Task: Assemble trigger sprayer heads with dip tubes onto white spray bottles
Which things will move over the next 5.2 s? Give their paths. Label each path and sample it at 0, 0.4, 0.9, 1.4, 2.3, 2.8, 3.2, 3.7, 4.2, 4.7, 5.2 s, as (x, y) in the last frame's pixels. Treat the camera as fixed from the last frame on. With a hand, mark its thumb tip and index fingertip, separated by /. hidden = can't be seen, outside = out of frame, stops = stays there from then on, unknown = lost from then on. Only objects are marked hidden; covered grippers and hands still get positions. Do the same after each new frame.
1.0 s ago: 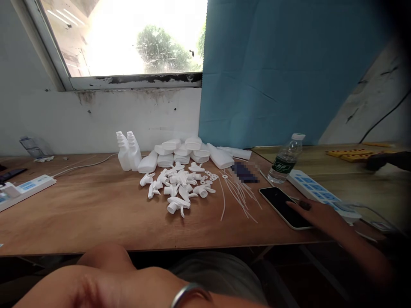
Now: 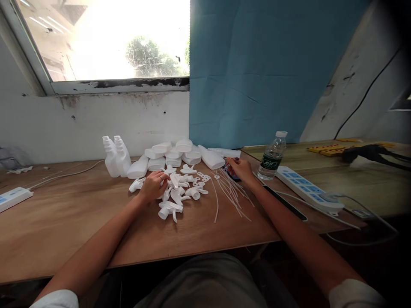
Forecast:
white trigger sprayer head: (170, 210) (170, 210) (170, 210) (170, 210) (170, 210) (170, 210) (173, 208) (199, 221) (191, 207) (189, 206) (188, 206)
small white gasket ring: hidden hidden hidden hidden hidden hidden hidden hidden (198, 180) (186, 200) (186, 199)
dark pen: (227, 169) (227, 171) (225, 171) (231, 166) hidden hidden hidden hidden (254, 196) stops
left hand: (165, 181)/(170, 182) (168, 182)/(172, 183) (172, 185)/(175, 186) (182, 195)/(186, 196) (183, 196)/(185, 194) (171, 189)/(179, 190) (164, 216)/(176, 208) (194, 229)/(201, 219) (191, 211)/(194, 199) (190, 211)/(187, 197) (190, 210)/(183, 197)
right hand: (226, 158)/(228, 166) (225, 161)/(226, 169) (225, 162)/(226, 171) (228, 161)/(227, 164) (262, 199)/(250, 194) (242, 182)/(231, 181) (205, 185)/(198, 184) (204, 186)/(199, 184) (200, 183)/(198, 179) (189, 204)/(187, 202) (191, 208)/(190, 203)

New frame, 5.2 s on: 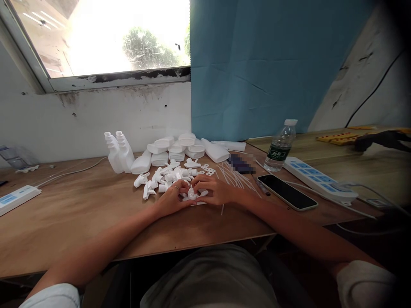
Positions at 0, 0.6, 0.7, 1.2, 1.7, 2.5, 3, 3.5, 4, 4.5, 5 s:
thin white dip tube: (223, 208) (223, 208) (223, 208) (223, 208) (223, 208) (231, 194) (237, 188) (235, 189) (227, 171) (205, 155) (197, 162)
left hand: (195, 203)/(189, 190) (193, 206)/(191, 199) (192, 207)/(191, 199) (193, 207)/(191, 195) (192, 206)/(194, 196) (195, 206)/(197, 197) (196, 208)/(194, 202) (196, 208)/(193, 201) (196, 208)/(198, 192) (196, 209)/(199, 190) (196, 208)/(200, 189)
right hand: (197, 201)/(196, 196) (197, 202)/(194, 198) (197, 201)/(195, 199) (198, 193)/(195, 193) (221, 168)/(219, 171) (222, 177)/(217, 176) (222, 179)/(220, 171) (222, 176)/(220, 173) (218, 158)/(213, 153) (198, 183)/(199, 186) (194, 189)/(198, 191)

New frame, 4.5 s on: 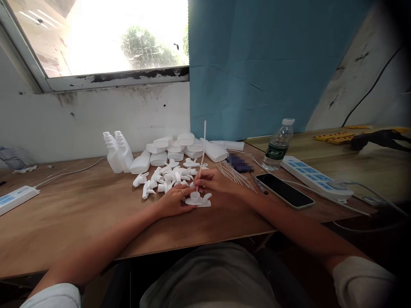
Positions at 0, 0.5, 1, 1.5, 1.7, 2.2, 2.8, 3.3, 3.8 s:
white trigger sprayer head: (198, 200) (198, 201) (199, 202) (190, 182) (188, 184) (216, 151) (219, 152) (226, 147) (227, 149)
white spray bottle: (113, 155) (113, 155) (113, 155) (113, 155) (113, 155) (113, 155) (100, 157) (132, 159) (140, 165)
thin white dip tube: (204, 154) (196, 161) (195, 166) (148, 153) (151, 161) (180, 133) (183, 141) (191, 139) (193, 146)
left hand: (195, 208)/(198, 190) (195, 207)/(199, 188) (195, 207)/(198, 193) (189, 188)/(183, 178) (190, 192)/(184, 179) (115, 166)/(102, 162) (101, 166)/(93, 167) (112, 153)/(113, 154) (122, 157)/(124, 158)
right hand: (197, 182)/(198, 185) (193, 188)/(197, 190) (191, 190)/(198, 193) (206, 185)/(193, 173) (195, 187)/(196, 181) (222, 149)/(220, 149) (224, 149)/(222, 148) (231, 143)/(229, 144) (231, 145)/(231, 146)

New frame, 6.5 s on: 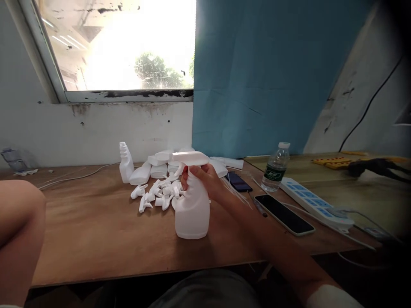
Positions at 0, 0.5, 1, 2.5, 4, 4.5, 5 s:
white trigger sprayer head: (189, 160) (185, 162) (186, 159) (188, 164) (185, 167) (186, 167) (221, 135)
white spray bottle: (192, 210) (189, 214) (189, 214) (189, 221) (186, 224) (190, 219) (194, 195)
right hand: (189, 167)/(186, 173) (192, 169)/(185, 175) (196, 171)/(185, 174) (198, 172)/(185, 174) (195, 177)/(180, 173) (189, 185)/(183, 181) (210, 152)/(197, 138)

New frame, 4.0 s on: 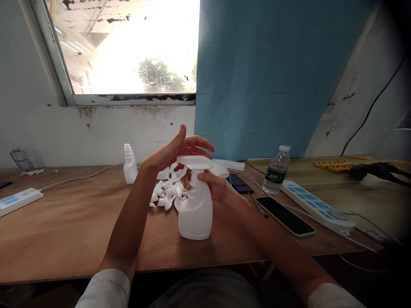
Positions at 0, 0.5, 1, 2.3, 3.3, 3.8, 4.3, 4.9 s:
white trigger sprayer head: (195, 163) (196, 164) (225, 137) (50, 148) (61, 148) stops
white spray bottle: (195, 211) (195, 212) (200, 191) (71, 175) (77, 176) stops
white trigger sprayer head: hidden hidden hidden (178, 190) (178, 190) (182, 189) (181, 188) (194, 225)
left hand: (185, 119)/(214, 152) (179, 150)/(181, 167) (187, 205)/(194, 189) (79, 189)/(61, 186) (157, 180)/(158, 177) (187, 195)/(186, 186) (185, 195)/(184, 181) (193, 236)/(199, 214)
right hand: (199, 177)/(184, 173) (192, 184)/(186, 181) (213, 154)/(200, 141) (209, 188)/(204, 188) (207, 195)/(203, 196) (207, 195)/(202, 195) (204, 189)/(201, 191) (201, 189)/(197, 190)

